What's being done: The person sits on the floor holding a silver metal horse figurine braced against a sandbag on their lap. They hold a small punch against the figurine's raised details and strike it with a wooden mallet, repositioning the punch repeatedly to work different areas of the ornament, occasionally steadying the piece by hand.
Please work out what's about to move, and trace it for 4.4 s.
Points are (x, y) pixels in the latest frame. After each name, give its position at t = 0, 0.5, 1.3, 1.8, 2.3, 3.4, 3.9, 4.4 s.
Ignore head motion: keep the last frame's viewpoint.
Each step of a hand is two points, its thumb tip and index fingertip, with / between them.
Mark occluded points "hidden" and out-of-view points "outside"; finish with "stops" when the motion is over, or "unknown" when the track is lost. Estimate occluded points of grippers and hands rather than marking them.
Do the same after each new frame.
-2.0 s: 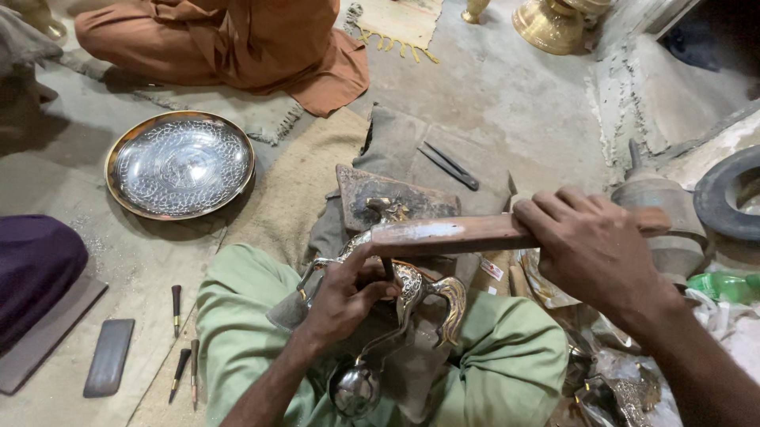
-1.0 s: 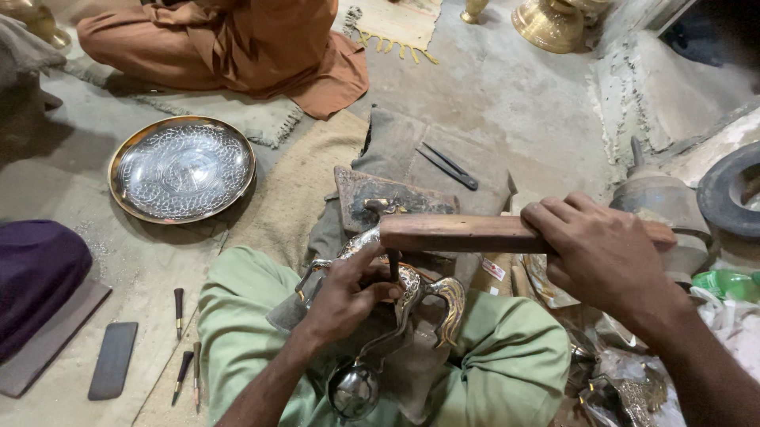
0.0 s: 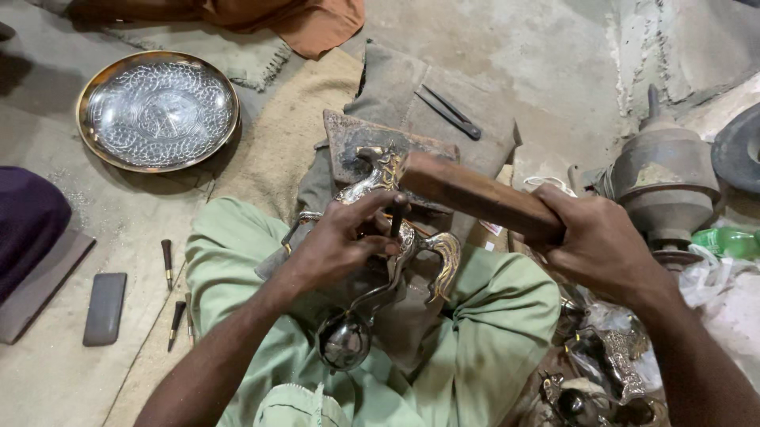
wooden mallet stick: (505, 209) (515, 168) (516, 213) (523, 211) (515, 207) (513, 223) (541, 197) (504, 237)
small dark metal punch: (397, 222) (397, 228) (398, 232) (398, 231) (400, 227) (406, 238) (409, 237) (408, 246)
left hand: (389, 242)/(405, 199) (391, 252)/(405, 210) (392, 251)/(404, 220) (394, 252)/(404, 213) (392, 252)/(407, 210) (399, 261)/(415, 216) (398, 265)/(418, 220) (402, 267)/(423, 226)
right hand: (519, 239)/(529, 215) (541, 225)/(538, 200) (548, 236)/(539, 208) (557, 228)/(547, 204) (547, 237)/(543, 207) (542, 249)/(542, 220) (534, 253)/(536, 228) (543, 262)/(539, 232)

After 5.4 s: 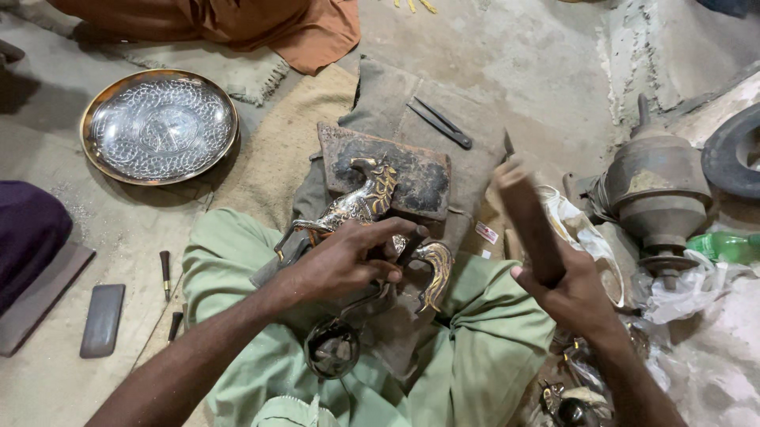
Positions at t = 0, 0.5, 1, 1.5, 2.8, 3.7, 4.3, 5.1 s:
wooden mallet stick: (532, 228) (522, 243) (500, 262) (526, 271) (528, 220) (529, 224) (514, 222) (514, 230)
small dark metal punch: (408, 249) (412, 253) (415, 260) (420, 268) (404, 258) (398, 255) (396, 258) (396, 262)
left hand: (396, 278)/(421, 231) (399, 281)/(426, 233) (399, 285)/(431, 244) (394, 290)/(441, 250) (385, 281)/(414, 232) (384, 281)/(401, 235) (379, 283)/(404, 234) (379, 287)/(406, 238)
right hand: (518, 276)/(531, 262) (533, 289)/(538, 266) (515, 293)/(524, 271) (517, 304)/(531, 300) (516, 276)/(526, 246) (524, 269)/(527, 237) (513, 270)/(513, 236) (511, 269)/(518, 237)

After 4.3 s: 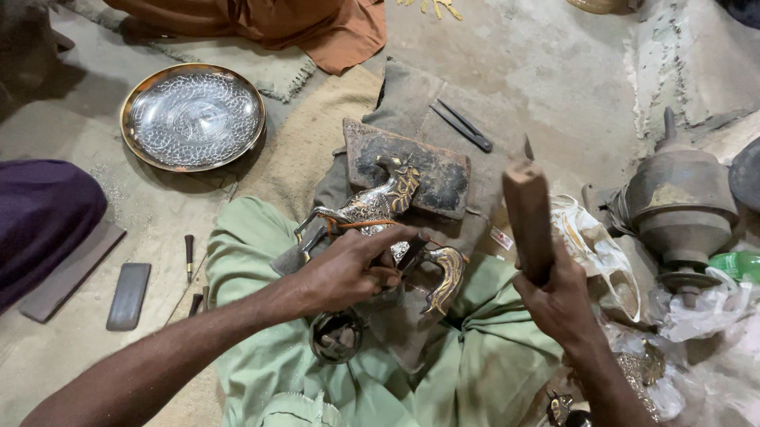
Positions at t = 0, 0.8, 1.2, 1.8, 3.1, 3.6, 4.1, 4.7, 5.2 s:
wooden mallet stick: (530, 228) (529, 235) (490, 253) (489, 247) (476, 258) (496, 252) (513, 235) (515, 239) (487, 246)
small dark metal punch: (410, 255) (410, 259) (408, 258) (405, 261) (397, 263) (395, 261) (394, 263) (387, 259) (375, 258)
left hand: (392, 279)/(419, 232) (392, 282)/(421, 236) (388, 281)/(419, 235) (382, 280)/(418, 240) (379, 289)/(408, 245) (377, 289)/(409, 247) (369, 288)/(404, 249) (366, 286)/(400, 244) (364, 286)/(398, 242)
right hand: (526, 276)/(528, 241) (524, 275)/(532, 243) (525, 281)/(522, 250) (521, 285)/(525, 256) (510, 294)/(512, 266) (509, 293)/(516, 254) (506, 300)/(507, 258) (499, 290)/(509, 257) (503, 292)/(504, 259)

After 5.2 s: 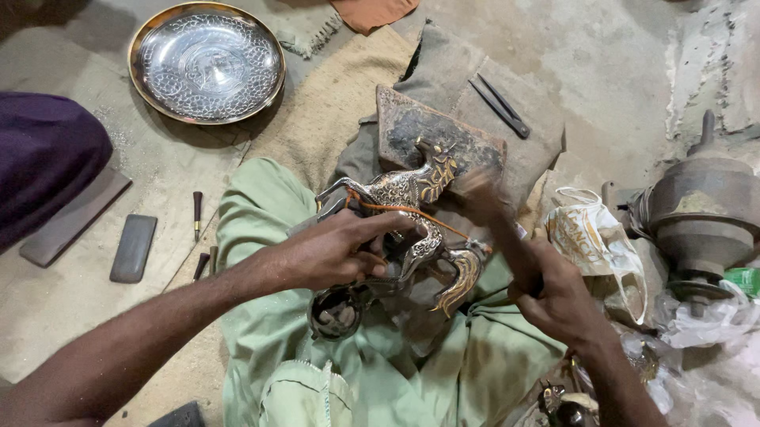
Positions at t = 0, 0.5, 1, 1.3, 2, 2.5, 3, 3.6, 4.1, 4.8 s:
wooden mallet stick: (505, 237) (486, 243) (503, 243) (544, 242) (528, 270) (534, 276) (562, 260) (550, 230) (498, 237) (531, 204)
small dark metal punch: (393, 240) (388, 240) (391, 225) (455, 256) (452, 260) (450, 258) (446, 251) (442, 243) (436, 245) (438, 232)
left hand: (379, 267)/(420, 225) (370, 269)/(403, 216) (383, 253)/(403, 201) (438, 280)/(477, 240) (410, 272)/(471, 247) (406, 268)/(468, 249) (421, 269)/(463, 243) (414, 260)/(466, 224) (419, 254)/(445, 239) (417, 251)/(446, 215)
right hand: (514, 285)/(521, 252) (525, 280)/(521, 244) (526, 280)/(533, 245) (526, 292)/(562, 258) (531, 310)/(553, 283) (538, 310)/(563, 284) (538, 303)/(563, 271) (523, 282)/(544, 249) (525, 270)/(542, 227) (530, 248)/(549, 213)

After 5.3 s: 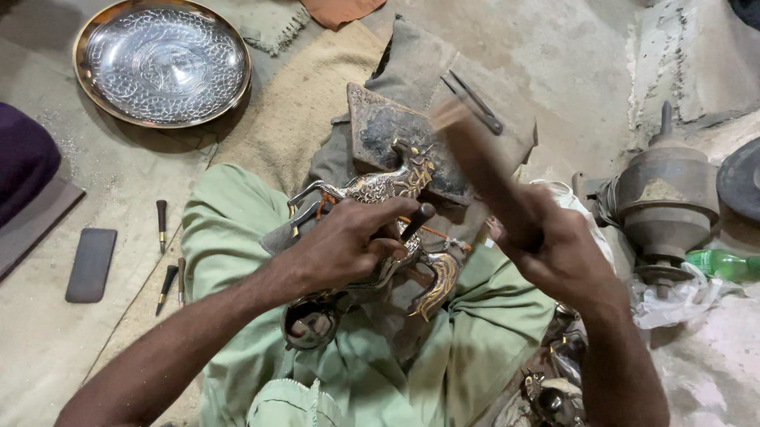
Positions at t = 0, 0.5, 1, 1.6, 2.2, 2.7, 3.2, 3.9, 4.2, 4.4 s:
wooden mallet stick: (492, 178) (471, 205) (495, 179) (506, 175) (547, 193) (549, 233) (438, 220) (422, 199) (444, 210) (494, 244)
small dark metal punch: (414, 224) (407, 223) (401, 212) (397, 217) (396, 224) (265, 137) (274, 75) (362, 33) (367, 42) (375, 26)
silver horse figurine: (381, 205) (381, 205) (381, 205) (381, 205) (381, 205) (381, 205) (380, 203) (391, 169) (388, 173) (381, 186)
left hand: (401, 248)/(422, 210) (398, 238)/(396, 223) (397, 238)/(403, 194) (389, 241)/(402, 205) (388, 243)/(402, 215) (305, 170)/(272, 132) (305, 94)/(271, 61) (389, 48)/outside (386, 58)/(377, 11) (392, 51)/(388, 5)
right hand: (501, 237)/(504, 205) (508, 232)/(509, 190) (525, 213)/(529, 179) (549, 225)/(552, 186) (574, 244)/(572, 208) (503, 280)/(523, 278) (411, 279)/(429, 248) (400, 249)/(426, 229) (414, 263)/(442, 247) (448, 282)/(477, 266)

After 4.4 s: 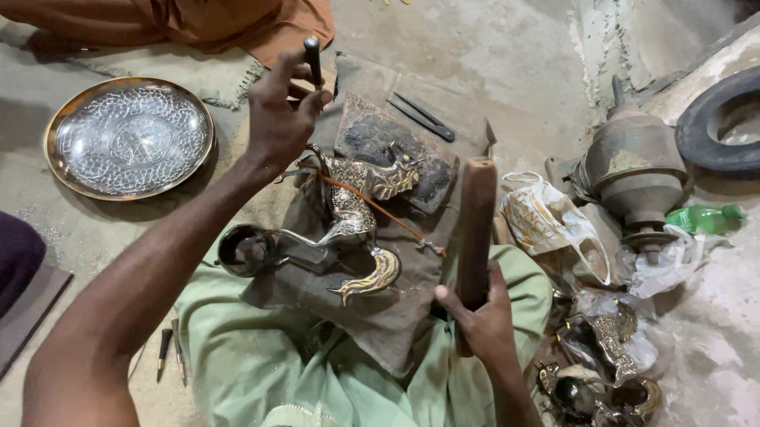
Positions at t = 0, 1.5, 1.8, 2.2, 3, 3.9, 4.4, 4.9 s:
wooden mallet stick: (475, 243) (466, 223) (482, 217) (484, 225) (489, 220) (503, 213) (471, 220) (483, 221)
small dark metal punch: (315, 65) (410, 198) stops
left hand: (336, 84)/(321, 45) (390, 210)/(413, 188) (393, 212)/(413, 193) (394, 216)/(416, 192) (390, 220)/(417, 189) (386, 217)/(417, 187) stops
right hand: (438, 289)/(464, 268) (469, 274)/(475, 238) (471, 273)/(483, 234) (472, 278)/(484, 240) (469, 276)/(484, 240) (475, 263)/(490, 235) stops

